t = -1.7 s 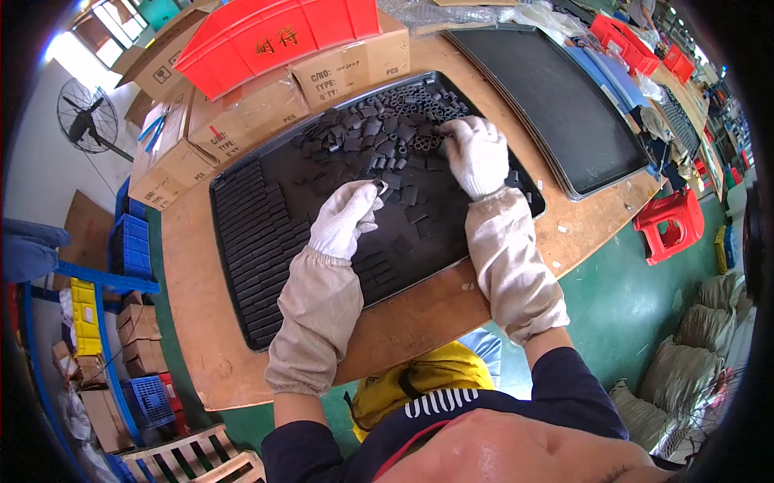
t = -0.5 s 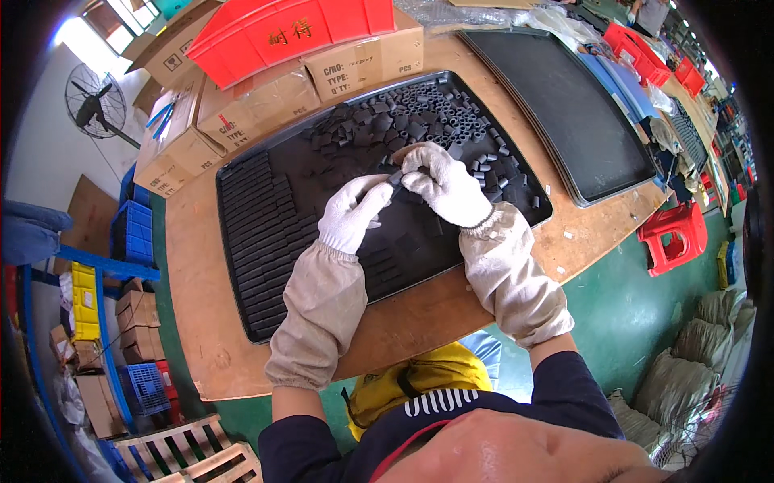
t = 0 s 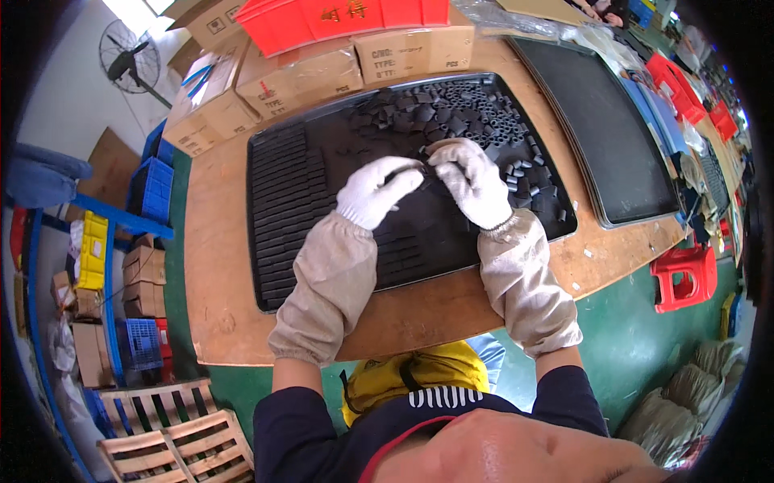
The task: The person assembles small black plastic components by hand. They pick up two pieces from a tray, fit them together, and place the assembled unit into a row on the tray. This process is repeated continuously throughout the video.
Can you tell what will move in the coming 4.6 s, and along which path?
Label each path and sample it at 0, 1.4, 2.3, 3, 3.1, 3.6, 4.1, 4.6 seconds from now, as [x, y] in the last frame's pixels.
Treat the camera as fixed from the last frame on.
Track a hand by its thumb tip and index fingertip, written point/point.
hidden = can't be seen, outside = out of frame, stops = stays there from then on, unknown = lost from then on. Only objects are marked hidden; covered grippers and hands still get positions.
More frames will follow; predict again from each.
flat black plastic sleeve: hidden [405, 180] [425, 171] [430, 177] [428, 177] [423, 175] [424, 171] hidden
left hand: [411, 177]/[409, 168] [392, 159]/[408, 151] [408, 174]/[420, 169] [416, 180]/[423, 175] [416, 178]/[420, 173] [411, 176]/[415, 169] [411, 176]/[419, 172] [319, 140]/[314, 130]
right hand: [439, 168]/[437, 162] [416, 192]/[416, 170] [487, 146]/[486, 126] [491, 150]/[491, 137] [491, 146]/[492, 136] [436, 163]/[428, 155] [428, 177]/[429, 163] [417, 178]/[417, 167]

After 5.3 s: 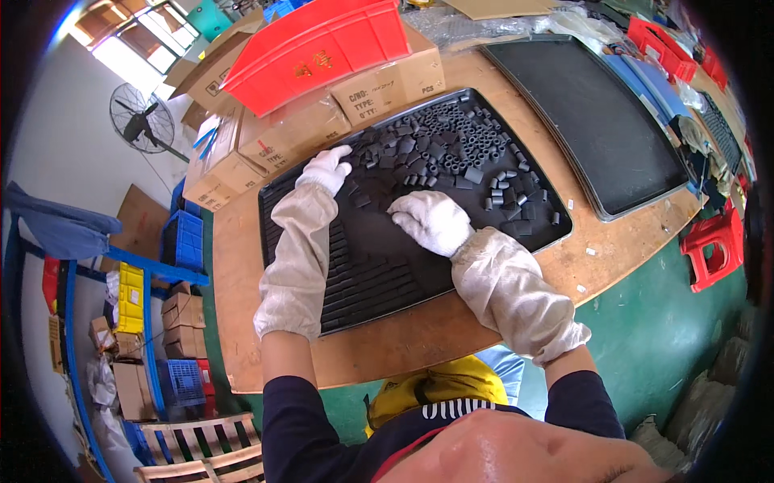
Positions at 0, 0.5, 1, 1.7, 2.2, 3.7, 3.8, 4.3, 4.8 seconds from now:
bunch of flat black plastic sleeves: hidden hidden [363, 164] [369, 168] [409, 205] [409, 227] [406, 227] [405, 230] hidden
left hand: [349, 171]/[346, 149] [345, 154]/[354, 144] [371, 178]/[360, 145] [355, 159]/[361, 147] [397, 194]/[414, 179] [407, 201]/[417, 197] [407, 201]/[414, 196] [408, 199]/[411, 196] [413, 202]/[414, 194]
right hand: [396, 218]/[394, 210] [395, 220]/[393, 213] [397, 220]/[396, 213] [403, 207]/[400, 199] [417, 194]/[417, 178] [427, 185]/[427, 179] [446, 169]/[447, 161] [501, 159]/[505, 150] [434, 189]/[431, 181]

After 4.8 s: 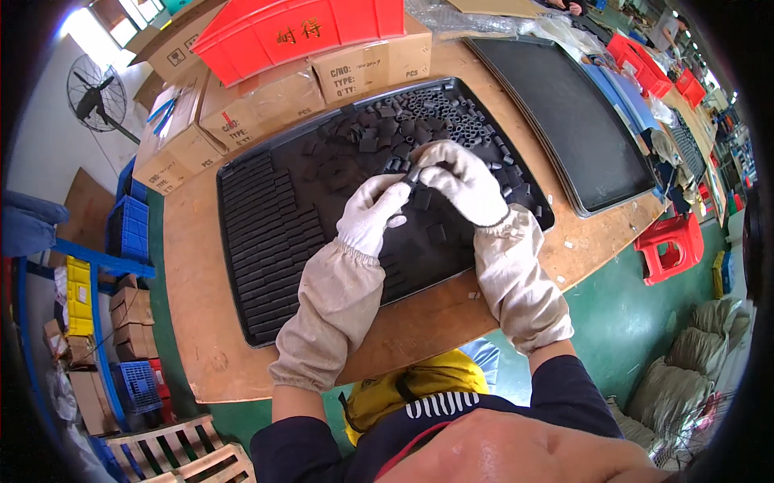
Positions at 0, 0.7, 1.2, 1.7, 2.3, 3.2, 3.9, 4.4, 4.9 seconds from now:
bunch of flat black plastic sleeves: hidden hidden [247, 197] [236, 205] [230, 211] [259, 201] [352, 217] hidden hidden
flat black plastic sleeve: hidden hidden hidden hidden hidden hidden [368, 193] [394, 214] [377, 193]
left hand: [398, 187]/[397, 179] [392, 184]/[394, 180] [222, 176]/[241, 160] [215, 185]/[227, 174] [210, 194]/[218, 182] [232, 185]/[257, 169] [350, 181]/[374, 176] [380, 212]/[393, 205] [367, 198]/[371, 193]
right hand: [426, 175]/[422, 166] [408, 194]/[404, 174] [410, 183]/[408, 167] [500, 169]/[501, 153] [448, 234]/[450, 217] [305, 151]/[290, 142] [374, 192]/[374, 181] [396, 212]/[390, 201] [479, 200]/[473, 179]

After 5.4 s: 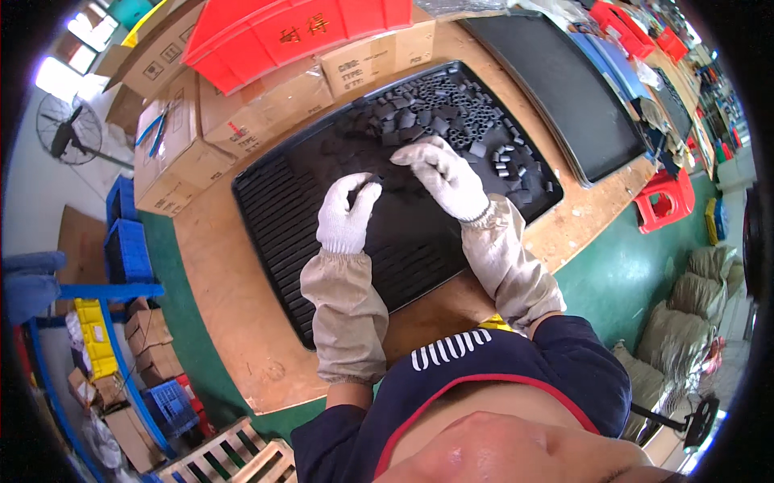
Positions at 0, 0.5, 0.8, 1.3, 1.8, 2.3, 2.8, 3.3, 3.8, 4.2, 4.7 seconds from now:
bunch of flat black plastic sleeves: hidden hidden hidden hidden [295, 213] [323, 207] [345, 199] hidden hidden hidden hidden
flat black plastic sleeve: [374, 181] [362, 183] [366, 185] [361, 184] [352, 181] hidden hidden hidden hidden hidden hidden
left hand: [374, 187]/[369, 180] [358, 194]/[350, 181] [362, 193]/[353, 181] [356, 192]/[349, 181] [273, 191]/[289, 176] [290, 188]/[315, 172] [346, 190]/[329, 164] [348, 183]/[351, 176] [341, 184]/[345, 178] [334, 187]/[338, 178] [351, 186]/[352, 177]
right hand: [417, 168]/[405, 159] [377, 176]/[371, 164] [378, 176]/[376, 166] [374, 188]/[368, 176] [369, 181]/[361, 168] [355, 185]/[341, 171] [352, 190]/[344, 163] [365, 182]/[349, 163] [368, 174]/[355, 154] [439, 140]/[441, 130] [377, 166]/[378, 164]

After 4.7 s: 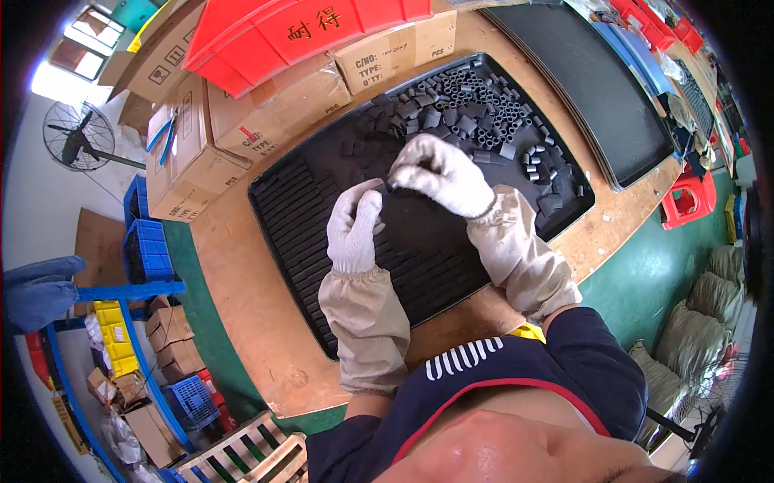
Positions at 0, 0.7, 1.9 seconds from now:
left hand: [372, 194]/[373, 184] [373, 191]/[371, 182] [318, 195]/[324, 182]
right hand: [401, 173]/[401, 171] [388, 196]/[385, 177] [454, 139]/[455, 126]

